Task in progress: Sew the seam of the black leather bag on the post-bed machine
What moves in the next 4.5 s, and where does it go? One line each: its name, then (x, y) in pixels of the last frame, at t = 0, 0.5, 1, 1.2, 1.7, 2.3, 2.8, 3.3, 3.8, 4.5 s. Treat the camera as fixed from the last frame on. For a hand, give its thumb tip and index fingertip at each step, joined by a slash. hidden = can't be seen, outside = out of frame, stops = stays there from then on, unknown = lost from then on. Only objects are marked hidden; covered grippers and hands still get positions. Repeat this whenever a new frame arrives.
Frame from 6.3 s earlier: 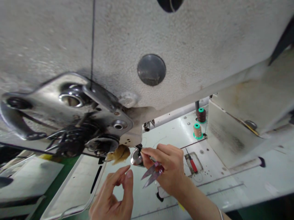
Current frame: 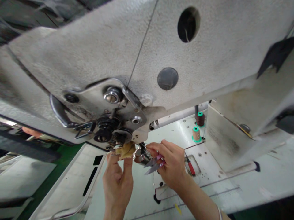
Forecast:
pink-handled thread snips: (156, 163) (167, 157) (176, 154) (175, 154) (180, 157) (187, 171) (206, 178) (165, 171) (155, 174) (160, 194)
thin black sewing thread: (143, 150) (144, 154) (150, 159) (151, 159) (154, 162) (162, 170) (157, 186) (144, 173) (141, 175) (145, 191)
left hand: (130, 154)/(129, 152) (137, 160)/(134, 156) (148, 165)/(146, 152) (148, 163)/(148, 154) (146, 172)/(150, 159) (159, 181)/(167, 181) (138, 192)/(149, 192) (130, 172)/(137, 171) (131, 172)/(140, 170) (135, 187)/(141, 188)
right hand: (153, 152)/(147, 149) (150, 155)/(148, 156) (153, 161)/(153, 160) (153, 162)/(153, 161) (157, 166)/(157, 164) (166, 168)/(171, 171) (187, 173)/(191, 166) (155, 177)/(156, 168) (145, 178)/(149, 176) (139, 199)/(134, 189)

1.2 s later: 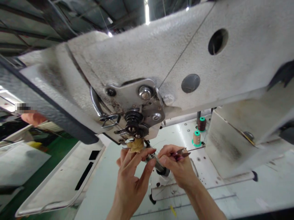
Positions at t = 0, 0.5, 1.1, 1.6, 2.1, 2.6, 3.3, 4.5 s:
pink-handled thread snips: (180, 154) (185, 157) (190, 171) (207, 181) (169, 169) (159, 171) (165, 189) (167, 158)
thin black sewing thread: (156, 156) (159, 160) (165, 168) (160, 183) (149, 168) (146, 170) (150, 185) (152, 145)
left hand: (152, 160)/(153, 152) (149, 169)/(156, 156) (161, 179)/(169, 179) (141, 186)/(152, 188) (135, 167)/(143, 166) (137, 166)/(145, 166) (140, 181)/(147, 182) (139, 181)/(140, 175)
right hand: (158, 159)/(157, 158) (163, 163)/(162, 162) (169, 166)/(174, 170) (188, 174)/(191, 168) (159, 174)/(160, 166) (149, 174)/(152, 172) (144, 193)/(139, 182) (158, 147)/(155, 146)

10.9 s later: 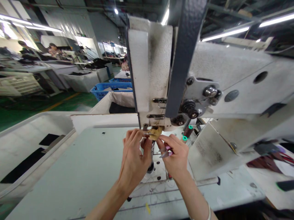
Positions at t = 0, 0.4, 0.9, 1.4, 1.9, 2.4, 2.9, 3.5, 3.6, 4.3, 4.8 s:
pink-handled thread snips: (167, 152) (167, 151) (168, 150) (170, 151) (168, 155) (170, 155) (171, 151) stops
left hand: (149, 139)/(150, 139) (147, 138)/(148, 137) (151, 139)/(152, 139) (146, 138)/(147, 140) (140, 143)/(141, 145) (147, 145)/(148, 145) (138, 148)/(138, 146) stops

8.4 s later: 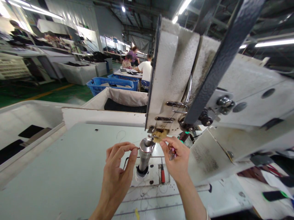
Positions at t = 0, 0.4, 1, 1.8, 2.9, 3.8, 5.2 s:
pink-handled thread snips: (172, 153) (170, 152) (169, 152) (171, 159) (163, 157) (163, 156) (167, 158)
left hand: (136, 152)/(136, 150) (136, 150)/(136, 148) (152, 141)/(151, 141) (150, 145)/(150, 145) (144, 149)/(142, 146) (150, 143)/(147, 140) (146, 142)/(143, 141)
right hand: (162, 143)/(161, 143) (161, 143)/(159, 143) (160, 143)/(159, 142) (157, 147)/(156, 146) (159, 143)/(156, 142) (159, 142)/(155, 142) (159, 145)/(157, 143)

